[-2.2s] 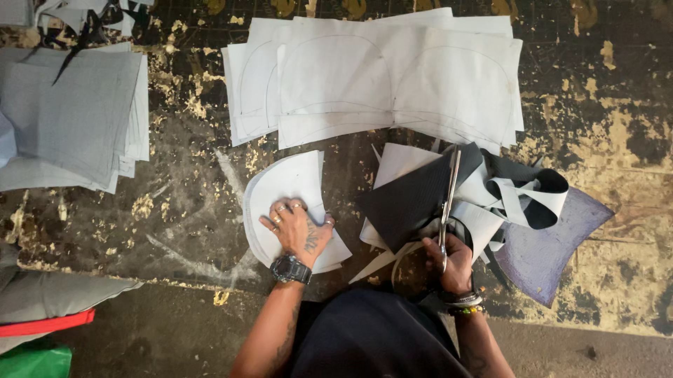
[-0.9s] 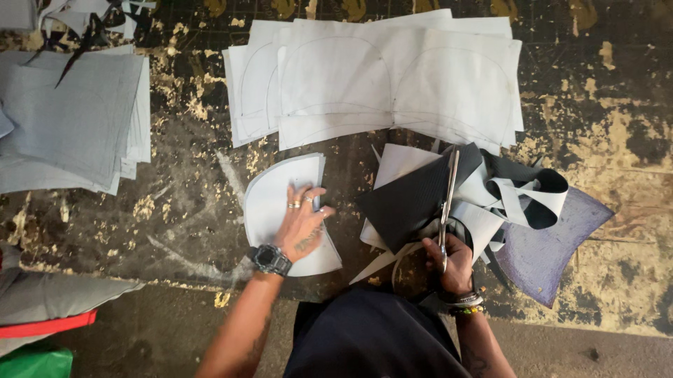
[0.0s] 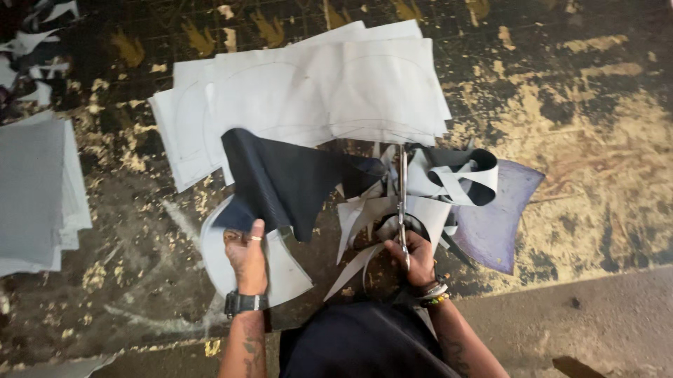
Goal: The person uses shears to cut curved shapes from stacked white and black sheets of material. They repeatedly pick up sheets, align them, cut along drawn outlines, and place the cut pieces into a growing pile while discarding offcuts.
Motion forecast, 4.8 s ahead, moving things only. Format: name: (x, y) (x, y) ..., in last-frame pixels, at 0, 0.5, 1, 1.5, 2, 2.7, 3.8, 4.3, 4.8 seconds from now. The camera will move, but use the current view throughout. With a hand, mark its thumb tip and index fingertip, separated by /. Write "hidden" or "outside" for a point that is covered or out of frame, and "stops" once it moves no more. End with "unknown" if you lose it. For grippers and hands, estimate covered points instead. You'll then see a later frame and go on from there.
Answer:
metal shears: (403, 208) (402, 205) (421, 200) (394, 178) (387, 167) (339, 259) (323, 246) (329, 234) (329, 231)
small white sheet with black backing: (279, 184) (190, 188) (351, 211) (340, 208) (304, 215) (234, 205) (261, 202) (272, 198) (275, 198)
left hand: (257, 219)/(248, 230) (174, 178)/(183, 187) (376, 285)/(375, 256) (339, 258)/(362, 248) (323, 250)/(327, 239) (261, 235)/(252, 220) (284, 244)/(284, 229) (289, 253)/(298, 238) (291, 261)/(289, 250)
right hand: (388, 243)/(392, 247) (387, 243)/(393, 245) (408, 233)/(406, 229) (377, 232)/(369, 218) (353, 205)/(360, 195) (353, 309)/(337, 289) (318, 289)/(331, 285) (322, 277)/(336, 275) (324, 273)/(336, 273)

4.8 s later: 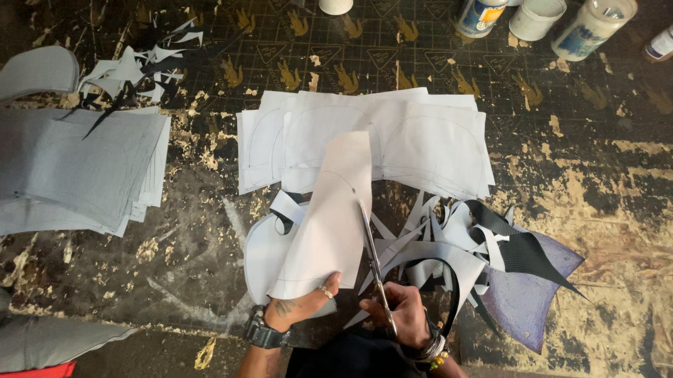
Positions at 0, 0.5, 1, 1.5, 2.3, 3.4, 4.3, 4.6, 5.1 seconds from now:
metal shears: (374, 265) (380, 267) (373, 280) (375, 279) (373, 279) (377, 279) (364, 281) (365, 289) (366, 291)
small white sheet with black backing: (330, 226) (330, 235) (310, 219) (312, 219) (307, 225) (311, 238) (299, 223) (287, 230) (298, 235)
left hand: (335, 284)/(335, 273) (319, 276)/(317, 251) (267, 231)/(298, 211) (265, 251)/(287, 220) (262, 244)/(281, 219) (280, 256)/(291, 235) (235, 231)/(258, 202) (238, 235)/(261, 203) (240, 243)/(273, 206)
right hand: (362, 303)/(372, 307) (367, 302)/(376, 305) (364, 313)/(374, 317) (356, 314)/(369, 315) (361, 320)/(381, 324) (363, 322)/(378, 318) (357, 322)/(373, 322) (356, 329)/(368, 326) (353, 329)/(371, 327)

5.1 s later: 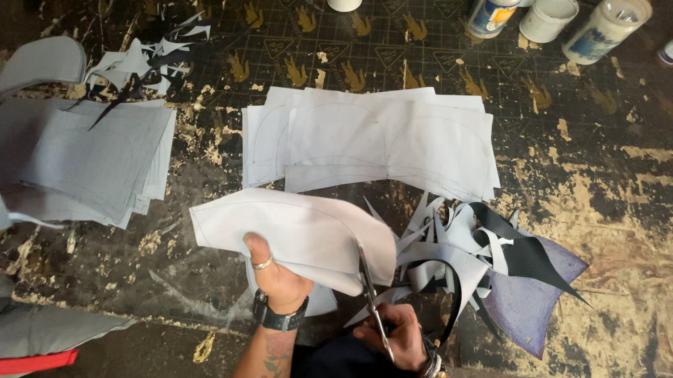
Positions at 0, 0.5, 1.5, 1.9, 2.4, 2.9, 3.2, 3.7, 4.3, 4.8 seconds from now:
metal shears: (370, 294) (371, 296) (373, 297) (376, 296) (378, 295) (382, 289) (383, 283) (413, 272) (424, 277) (413, 287)
small white sheet with black backing: (305, 235) (311, 238) (332, 256) (335, 269) (338, 285) (337, 297) (339, 299) (300, 219) (339, 232) (361, 244)
left hand: (248, 241)/(281, 205) (269, 228)/(290, 203) (312, 241)/(329, 232) (314, 255)/(324, 247) (332, 266)/(340, 268) (336, 263)/(344, 259) (343, 266)/(353, 267) (280, 221)/(288, 206) (287, 259)/(297, 253) (327, 276)/(333, 265)
right hand: (356, 332)/(375, 331) (359, 334)/(369, 330) (362, 331)/(376, 328) (364, 331)/(374, 323) (366, 325)/(381, 322) (368, 325)/(383, 321) (370, 319)/(373, 308) (392, 303)/(396, 302) (403, 309)/(407, 312) (401, 322)/(404, 319)

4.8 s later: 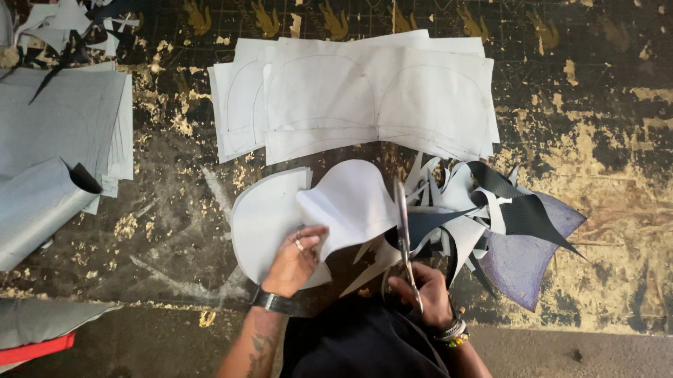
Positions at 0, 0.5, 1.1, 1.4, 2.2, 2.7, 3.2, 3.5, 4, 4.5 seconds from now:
metal shears: (405, 247) (386, 258) (378, 251) (378, 251) (379, 248) (379, 258) (376, 279) (385, 263) (387, 267) (382, 263)
small white sheet with black backing: (349, 205) (328, 195) (323, 196) (323, 196) (328, 199) (368, 193) (345, 244) (316, 198) (313, 198) (323, 205)
left hand: (315, 239)/(321, 227) (352, 209)/(327, 179) (351, 214)/(318, 187) (350, 216)/(320, 188) (356, 222)/(326, 193) (283, 199)/(282, 180) (341, 230)/(368, 213) (319, 225)/(318, 191) (324, 228)/(312, 192) (333, 236)/(325, 206)
right hand: (392, 282)/(395, 278) (389, 310)/(386, 298) (371, 296)/(379, 285) (370, 295)/(375, 284) (364, 284)/(373, 283) (386, 301)/(395, 297) (382, 315)/(386, 286) (387, 309)/(399, 305) (385, 306)/(394, 300) (373, 296)/(384, 292)

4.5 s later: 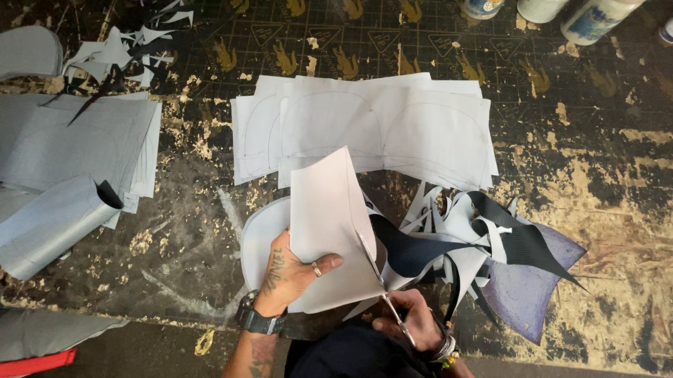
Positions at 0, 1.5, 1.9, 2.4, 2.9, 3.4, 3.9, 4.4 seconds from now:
metal shears: (383, 290) (371, 255) (393, 319) (382, 236) (436, 264) (438, 264) (449, 269) (519, 287)
small white sheet with black backing: (328, 231) (348, 277) (354, 279) (365, 296) (264, 269) (295, 257) (300, 256) (308, 290)
pile of black and white offcuts: (454, 243) (454, 243) (454, 243) (454, 243) (454, 243) (454, 243) (454, 243) (468, 234)
left hand: (337, 260)/(329, 232) (343, 263)/(335, 223) (353, 265)/(342, 225) (365, 279)/(358, 242) (278, 268)/(279, 252) (303, 234)/(288, 219) (315, 231)/(277, 194) (449, 243)/(444, 222)
right hand: (374, 323)/(385, 320) (385, 330)/(385, 302) (379, 324)/(389, 293) (371, 299)/(367, 298) (413, 290)/(415, 288) (415, 293)/(418, 301) (425, 290)/(428, 300) (475, 297)/(471, 299)

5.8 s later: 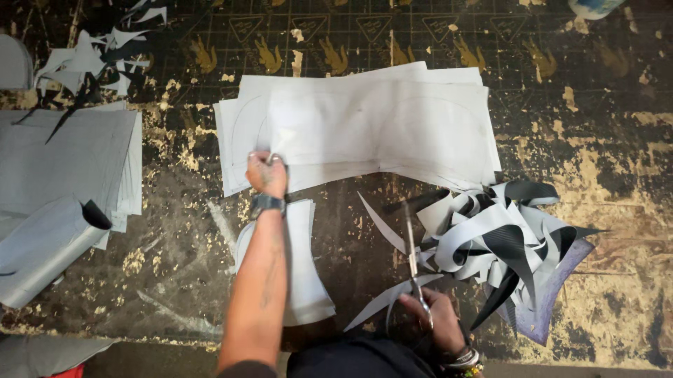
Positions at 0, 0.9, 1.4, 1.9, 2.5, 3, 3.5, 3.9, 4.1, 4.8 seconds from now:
metal shears: (413, 273) (391, 285) (391, 289) (389, 302) (383, 313) (370, 299) (364, 300) (363, 299) (363, 297) (363, 291)
wide white sheet with drawn outlines: (379, 128) (354, 199) (350, 202) (329, 221) (323, 229) (310, 237) (304, 242) (301, 242) (298, 245) (303, 257)
left hand: (275, 156)/(268, 153) (268, 246)/(259, 231) (259, 255)/(267, 252) (269, 250)/(273, 252) (276, 240)/(288, 230) (270, 245)/(281, 231) (270, 247)/(284, 236) (270, 247)/(280, 235) (269, 248)/(275, 233) (288, 251)/(289, 242)
right hand: (404, 298)/(407, 306) (393, 320)/(400, 326) (392, 322)/(398, 327) (401, 339)/(407, 343) (405, 354)/(402, 349) (379, 342)/(379, 334) (370, 344)/(372, 331) (368, 342)/(380, 335) (367, 342)/(377, 335) (364, 336)/(381, 332)

